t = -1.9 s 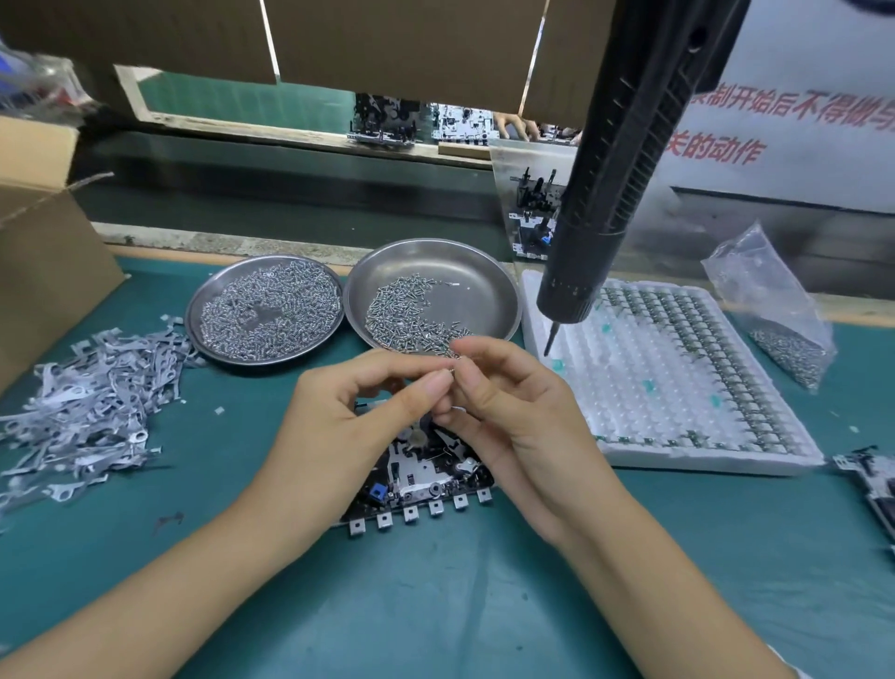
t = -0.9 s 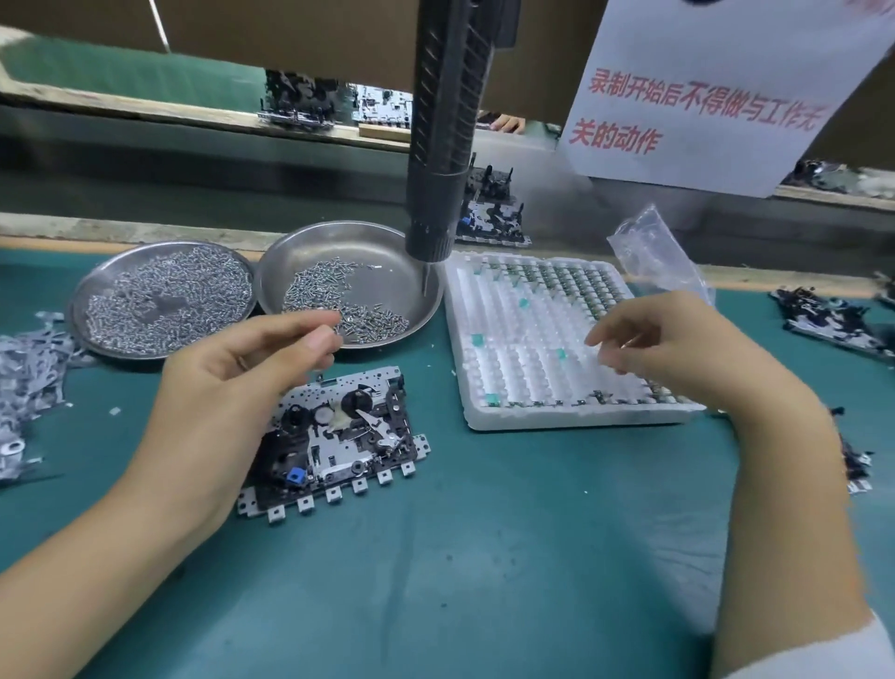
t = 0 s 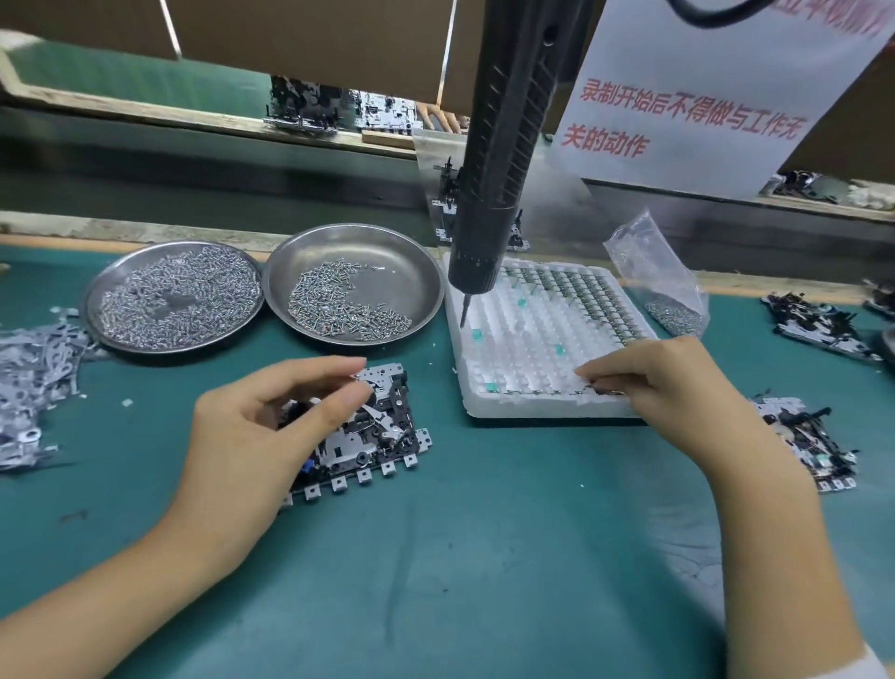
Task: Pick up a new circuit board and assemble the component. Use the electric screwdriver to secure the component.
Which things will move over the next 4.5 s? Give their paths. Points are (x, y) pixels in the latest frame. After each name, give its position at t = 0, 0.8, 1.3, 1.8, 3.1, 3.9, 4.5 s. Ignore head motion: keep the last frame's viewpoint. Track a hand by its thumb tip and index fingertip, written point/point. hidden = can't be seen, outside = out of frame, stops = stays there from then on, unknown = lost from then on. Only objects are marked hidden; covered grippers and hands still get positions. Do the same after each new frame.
black electric screwdriver: (510, 105) (510, 105) (510, 105) (510, 105) (510, 105) (500, 140) (403, 226)
small green and metal component: hidden (422, 381) (388, 397) (379, 402) (335, 456) (339, 456) hidden
left hand: (365, 392)/(365, 357) (380, 404)/(386, 371) (387, 414)/(383, 384) (397, 409)/(382, 372) (340, 472)/(345, 428) (351, 464)/(349, 441) (351, 467)/(346, 442)
right hand: (645, 388)/(576, 372) (440, 380)/(429, 374) (400, 414)/(393, 385) (389, 408)/(371, 388) (347, 458)/(337, 442) (440, 148)/(551, 90) (328, 254)/(367, 253)

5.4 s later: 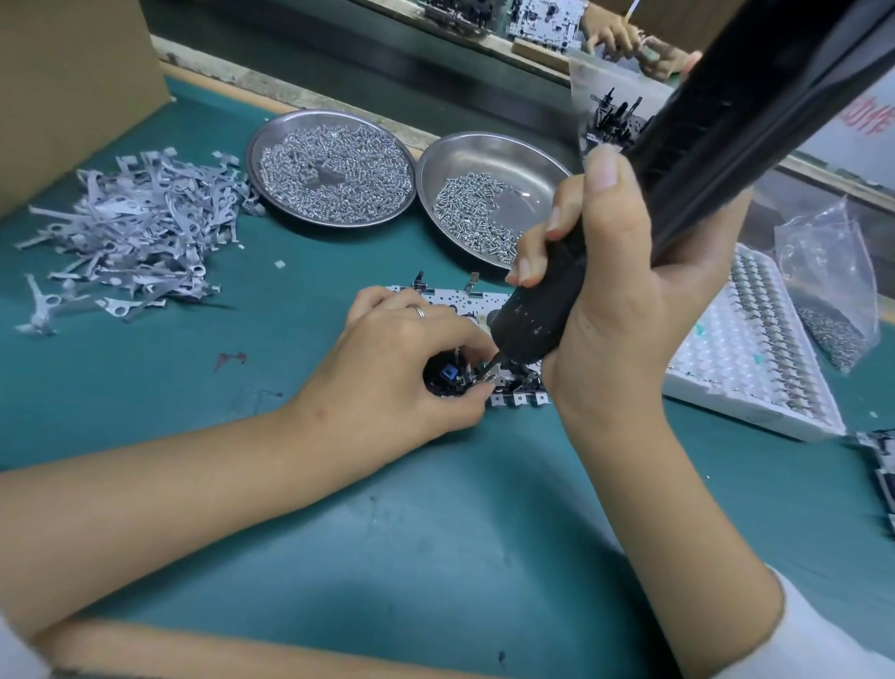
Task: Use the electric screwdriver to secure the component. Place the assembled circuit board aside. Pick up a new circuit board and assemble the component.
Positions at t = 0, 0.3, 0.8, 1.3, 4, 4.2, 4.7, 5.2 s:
black and silver circuit board mechanism: hidden hidden hidden hidden (657, 91) (519, 68) (415, 361) (433, 334)
black electric screwdriver: (706, 137) (702, 139) (718, 136) outside stops
left hand: (492, 386)/(492, 363) (493, 390)/(491, 366) (494, 386)/(496, 362) (503, 353)/(500, 321) (566, 90)/(626, 101) (410, 103)/(490, 42) (412, 422)/(410, 342) (210, 268)/(201, 293)
right hand: (578, 166)/(626, 178) (574, 170)/(623, 177) (601, 161)/(647, 163) (660, 263)/(709, 222) (539, 293)/(539, 215) (537, 284)/(547, 212) (435, 413)/(434, 336) (439, 388)/(435, 335)

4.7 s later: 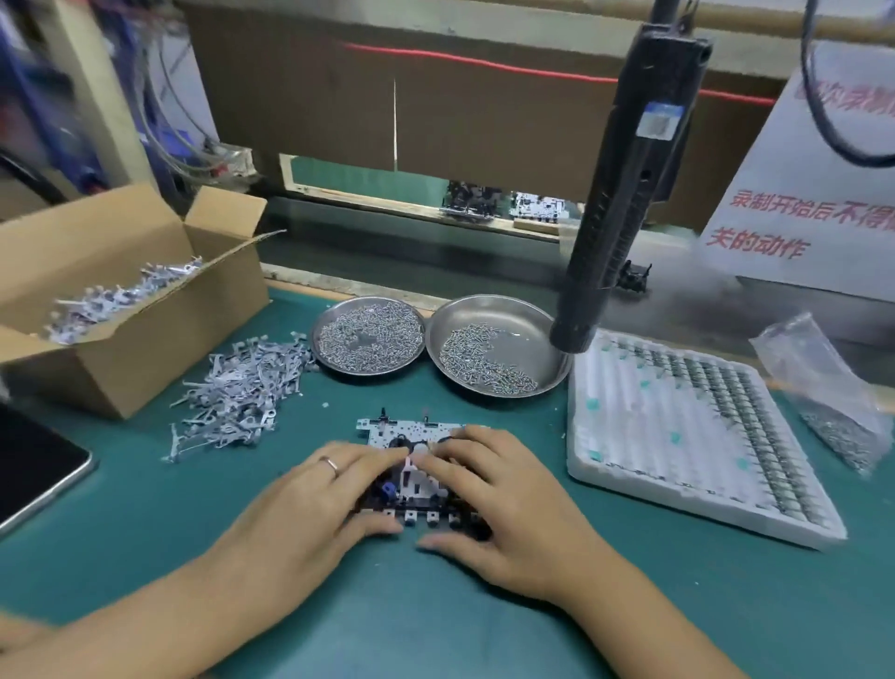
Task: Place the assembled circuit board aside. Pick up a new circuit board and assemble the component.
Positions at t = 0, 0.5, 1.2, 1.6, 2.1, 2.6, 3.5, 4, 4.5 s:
black and silver circuit board mechanism: (415, 473) (430, 450) stops
left hand: (401, 518)/(408, 458) (278, 413)/(271, 430) (405, 439)/(402, 456) (440, 451)/(447, 439) (427, 463)/(434, 450) (425, 463)/(434, 446) (422, 465)/(432, 447) (425, 413)/(429, 399) (381, 344)/(385, 345)
right hand: (425, 514)/(427, 452) (435, 495)/(434, 452) (471, 439)/(454, 409) (469, 445)/(462, 434) (451, 467)/(439, 447) (463, 464)/(446, 446) (466, 446)/(453, 450) (477, 431)/(463, 433) (479, 431)/(464, 436)

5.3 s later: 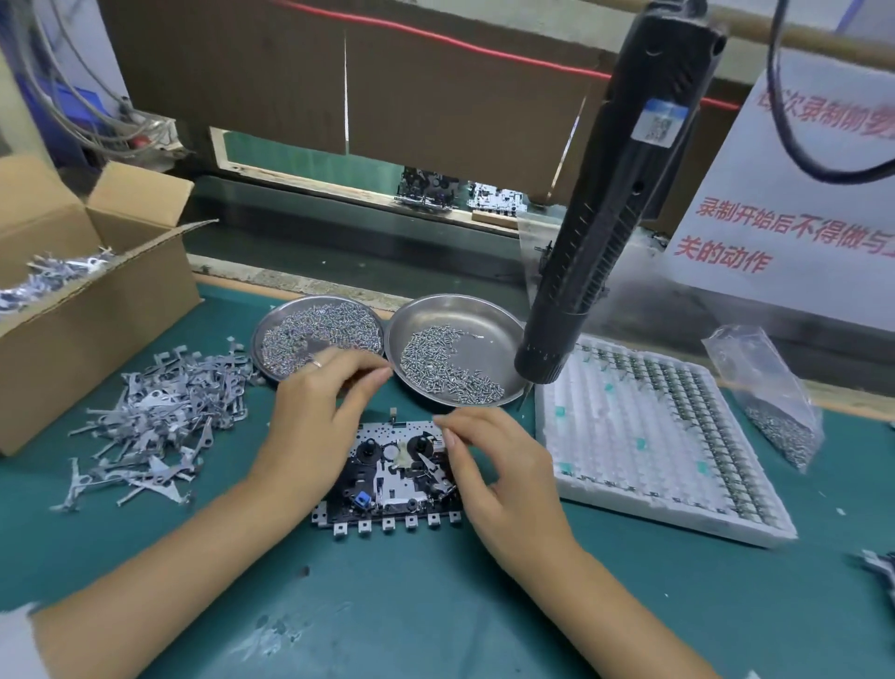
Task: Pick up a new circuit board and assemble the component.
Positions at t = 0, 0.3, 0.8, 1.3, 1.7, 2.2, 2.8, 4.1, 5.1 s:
left hand: (377, 370)/(386, 366) (401, 389)/(405, 358) (410, 387)/(411, 372) (430, 403)/(432, 388) (446, 419)/(448, 402) (436, 417)/(442, 386) (437, 424)/(444, 408) (423, 394)/(431, 384) (460, 411)/(464, 395)
right hand: (448, 434)/(432, 418) (478, 388)/(477, 388) (490, 380)/(478, 383) (453, 390)/(457, 385) (455, 409)/(431, 410) (451, 411)/(429, 403) (447, 416)/(422, 408) (707, 422)/(675, 398) (715, 427)/(689, 422)

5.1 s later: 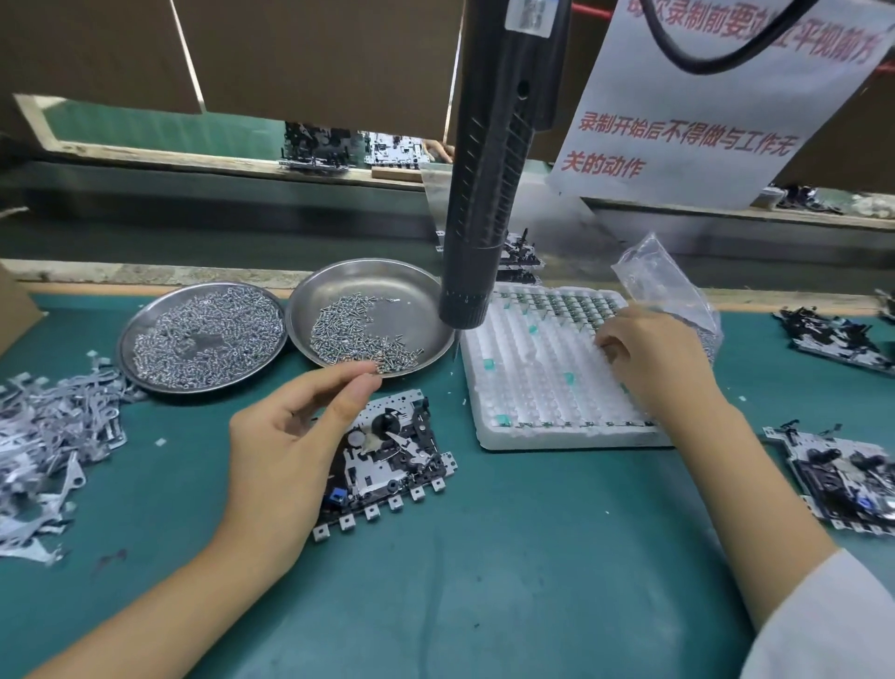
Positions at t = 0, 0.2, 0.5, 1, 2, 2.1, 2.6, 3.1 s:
small green and metal component: hidden (598, 318) (438, 404) (406, 411) (392, 430) (389, 436) (371, 486) (367, 486)
left hand: (371, 382)/(373, 364) (379, 396)/(384, 365) (400, 421)/(415, 394) (403, 421)/(405, 397) (399, 436)/(389, 393) (401, 447)/(392, 400) (329, 411)/(343, 408) (360, 469)/(365, 443)
right hand: (631, 347)/(608, 347) (615, 325)/(602, 329) (442, 417)/(440, 401) (414, 422)/(400, 399) (398, 437)/(388, 410) (399, 441)/(387, 412) (376, 478)/(371, 475) (377, 487)/(366, 484)

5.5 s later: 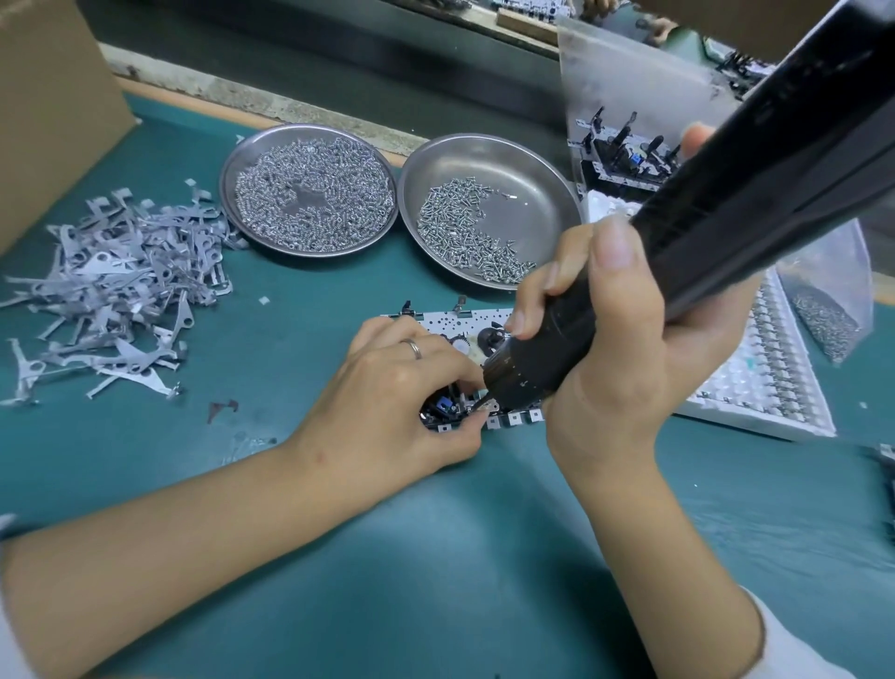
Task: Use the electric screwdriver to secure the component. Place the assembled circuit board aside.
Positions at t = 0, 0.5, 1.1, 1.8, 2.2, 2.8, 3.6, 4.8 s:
black and silver circuit board mechanism: (461, 370) (461, 370) (461, 370) (466, 373) (543, 477) outside outside outside
black and silver circuit board mechanism: hidden hidden hidden (644, 162) (644, 162) (644, 162) (644, 163) (463, 369)
black electric screwdriver: hidden hidden (727, 182) outside stops
left hand: (487, 408)/(474, 392) (488, 409)/(479, 392) (488, 409)/(486, 387) (398, 278)/(425, 270) (361, 269)/(395, 274) (359, 275)/(390, 272) (596, 171)/(599, 117) (421, 428)/(416, 352)

